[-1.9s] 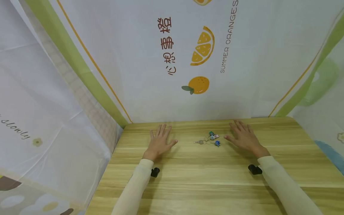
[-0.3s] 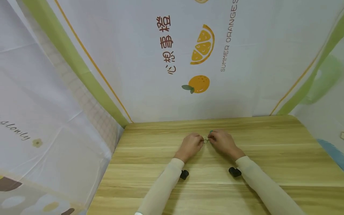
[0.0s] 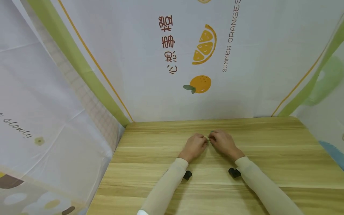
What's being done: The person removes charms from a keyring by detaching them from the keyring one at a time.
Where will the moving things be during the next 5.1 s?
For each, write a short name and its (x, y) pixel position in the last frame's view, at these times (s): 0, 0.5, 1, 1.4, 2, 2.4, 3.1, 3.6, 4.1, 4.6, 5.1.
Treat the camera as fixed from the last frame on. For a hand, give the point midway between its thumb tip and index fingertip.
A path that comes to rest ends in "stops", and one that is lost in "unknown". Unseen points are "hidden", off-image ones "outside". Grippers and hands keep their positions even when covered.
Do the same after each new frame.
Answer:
left hand: (205, 143) (206, 144) (205, 143) (204, 143) (204, 140) (203, 137) (202, 137) stops

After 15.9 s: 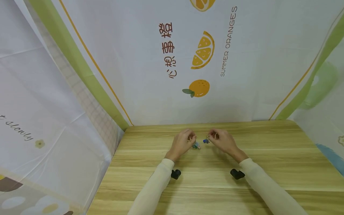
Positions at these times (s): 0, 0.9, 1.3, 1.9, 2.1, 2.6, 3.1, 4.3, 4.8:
blue charm with small ring: (206, 141) (218, 137) (224, 135) (229, 132) (232, 132) (236, 132) (239, 133) (243, 134) (243, 134)
right hand: (206, 136) (218, 131) (224, 129) (231, 127) (233, 127) (238, 127) (241, 129) (252, 133) (253, 135)

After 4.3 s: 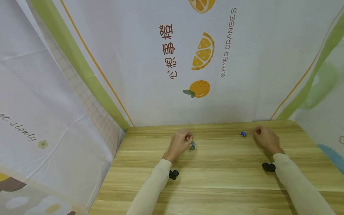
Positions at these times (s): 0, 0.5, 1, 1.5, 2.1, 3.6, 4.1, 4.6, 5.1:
right hand: (252, 133) (254, 135) (253, 135) (242, 132) (221, 134) (196, 142) stops

